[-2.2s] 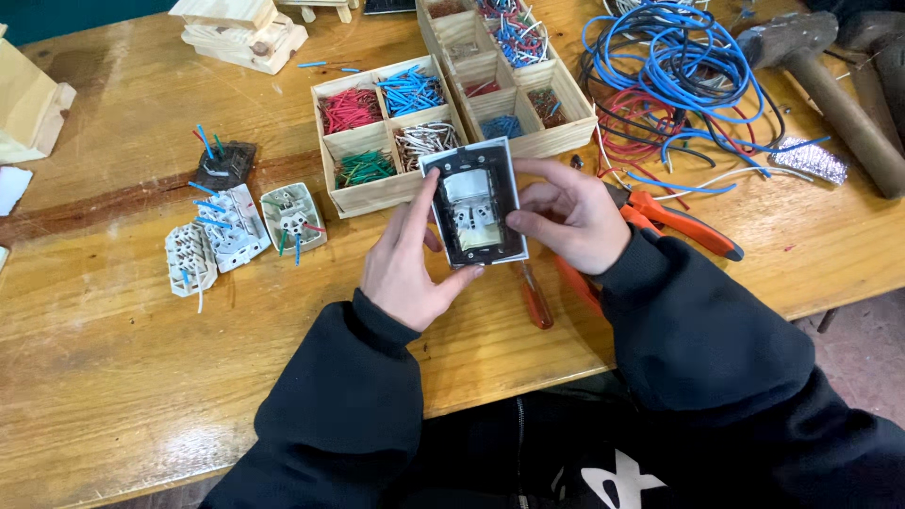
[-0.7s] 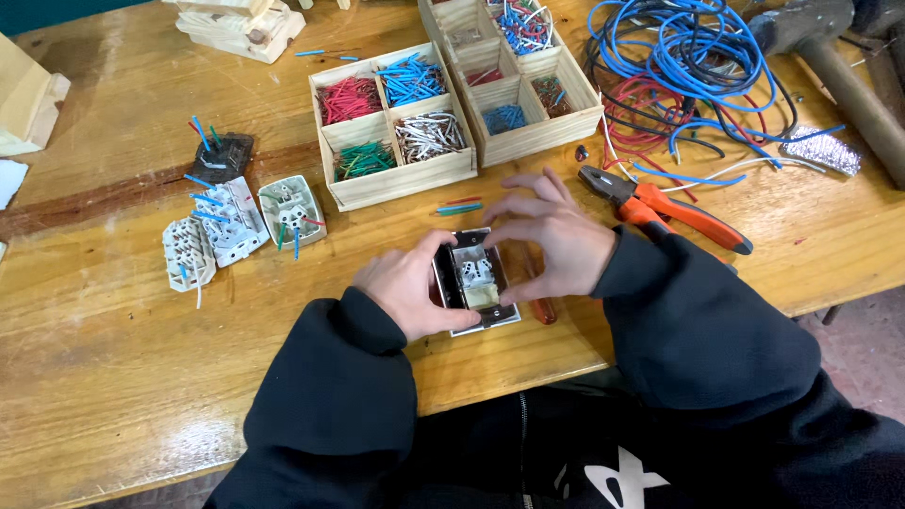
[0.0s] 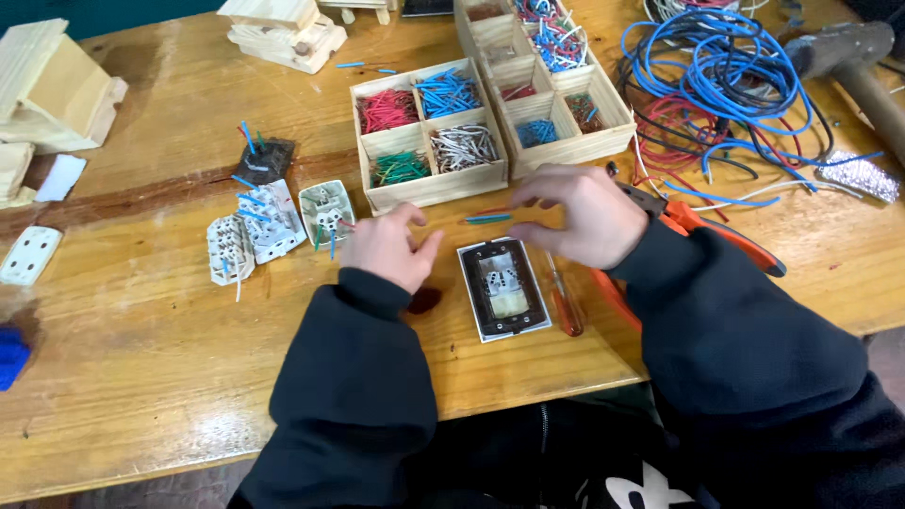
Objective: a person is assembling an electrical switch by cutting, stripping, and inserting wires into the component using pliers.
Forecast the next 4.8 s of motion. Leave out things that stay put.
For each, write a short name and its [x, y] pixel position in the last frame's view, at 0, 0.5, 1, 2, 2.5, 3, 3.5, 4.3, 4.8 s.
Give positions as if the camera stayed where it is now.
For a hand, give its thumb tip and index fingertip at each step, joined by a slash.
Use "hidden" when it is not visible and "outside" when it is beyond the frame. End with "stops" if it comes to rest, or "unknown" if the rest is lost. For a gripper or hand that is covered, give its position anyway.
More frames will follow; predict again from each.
orange and gray combination pliers: [676, 216] hidden hidden hidden hidden hidden [676, 224] [794, 206] [801, 216]
short green wire: hidden hidden hidden [399, 148] [456, 233] [495, 227] [590, 261] [661, 217] [636, 200]
left hand: [439, 237]/[422, 227] [400, 215]/[382, 195] [359, 210]/[373, 197] [361, 212]/[374, 192] [441, 232]/[445, 216] [493, 241]/[492, 230] [596, 270]/[588, 259] [674, 210]/[674, 211] [655, 211]/[657, 214]
right hand: [511, 231]/[508, 206] [412, 151]/[404, 151] [405, 148]/[395, 163] [408, 145]/[401, 131] [456, 215]/[448, 211] [542, 216]/[538, 187] [670, 265]/[695, 246] [708, 273]/[726, 296] [711, 286]/[698, 268]

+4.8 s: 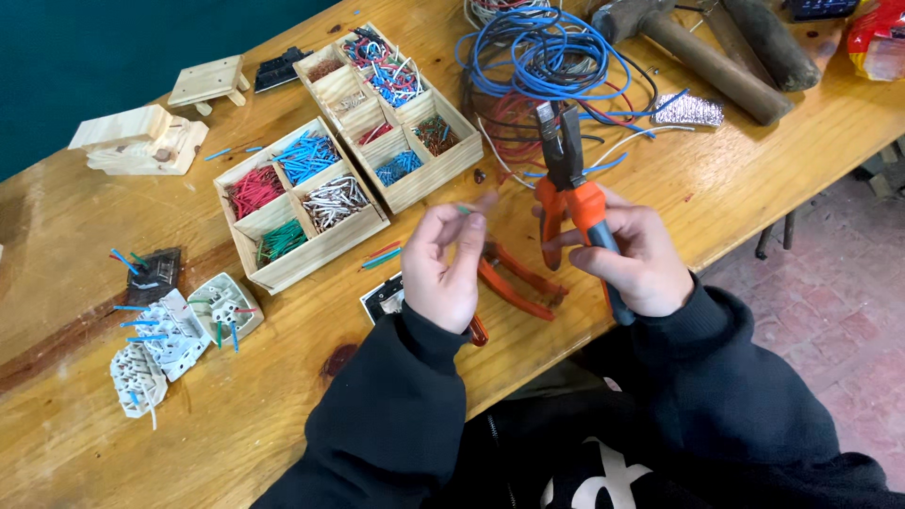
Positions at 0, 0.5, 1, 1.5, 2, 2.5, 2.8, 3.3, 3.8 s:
orange and gray combination pliers: [573, 191] [549, 220] [525, 236] [518, 240] [516, 241] [516, 239] [522, 245] [591, 183] [583, 178]
short green wire: [465, 211] [466, 210] [471, 232] [473, 242] [476, 245] [475, 246] [479, 244] [473, 231] [426, 227]
left hand: [483, 216]/[489, 216] [477, 222]/[463, 218] [476, 233]/[464, 229] [473, 233]/[450, 258] [478, 234]/[449, 276] [481, 237]/[447, 285] [488, 237]/[457, 279] [470, 234]/[473, 226] [429, 230]/[428, 224]
right hand: [556, 264]/[542, 251] [543, 276]/[542, 266] [545, 273]/[561, 270] [541, 272]/[568, 272] [535, 271]/[561, 275] [531, 272]/[549, 189] [524, 271]/[532, 234] [570, 237]/[547, 209] [596, 213]/[556, 208]

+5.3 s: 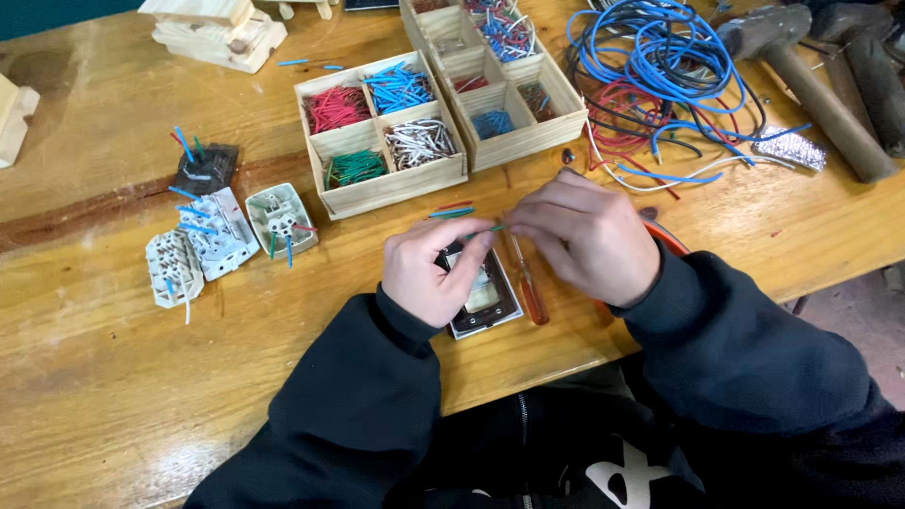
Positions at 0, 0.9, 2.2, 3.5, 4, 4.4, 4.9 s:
short green wire: [451, 213] [451, 213] [458, 214] [449, 243] stops
left hand: [488, 233]/[496, 226] [410, 242]/[399, 246] [417, 249]/[411, 251] [439, 245]/[438, 246] stops
right hand: [512, 218]/[506, 222] [396, 157]/[394, 153] [463, 217]/[466, 218] [454, 235]/[457, 238] [454, 240]/[459, 241] stops

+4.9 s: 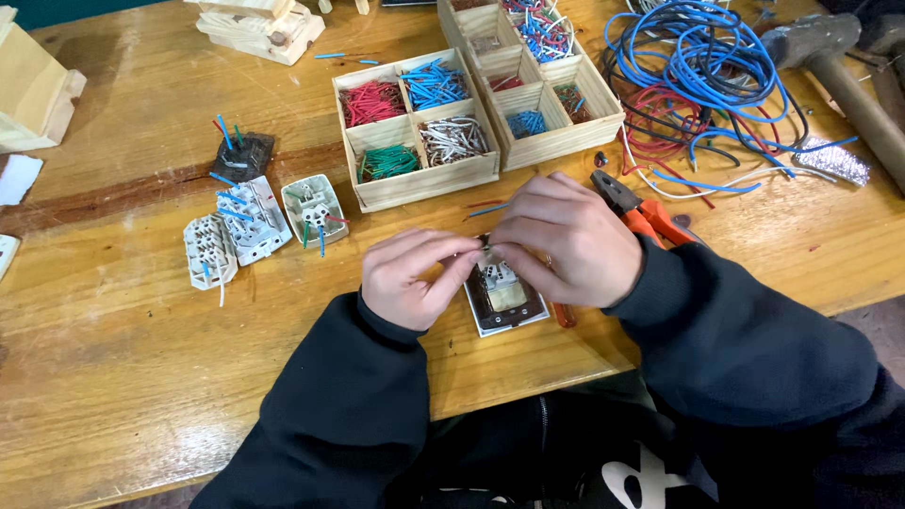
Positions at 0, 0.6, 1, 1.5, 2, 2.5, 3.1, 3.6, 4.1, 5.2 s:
short green wire: [488, 247] [509, 253] [498, 258] [493, 248] [507, 236] [499, 236] [504, 235] [532, 216] [526, 210] [515, 241]
left hand: [476, 247]/[481, 249] [478, 257]/[480, 263] [478, 262]/[482, 261] [480, 264]/[479, 246] [474, 247]/[479, 239] [461, 235]/[466, 233] [467, 232]/[471, 238] [505, 266]/[482, 229] [498, 291]/[496, 262] [496, 286]/[487, 263]
right hand: [493, 243]/[493, 244] [487, 260]/[480, 259] [486, 260]/[491, 263] [484, 247]/[487, 246] [480, 253]/[486, 244] [492, 241]/[487, 236] [498, 242]/[492, 238] [505, 229]/[501, 224] [507, 228]/[503, 221] [494, 254]/[489, 249]

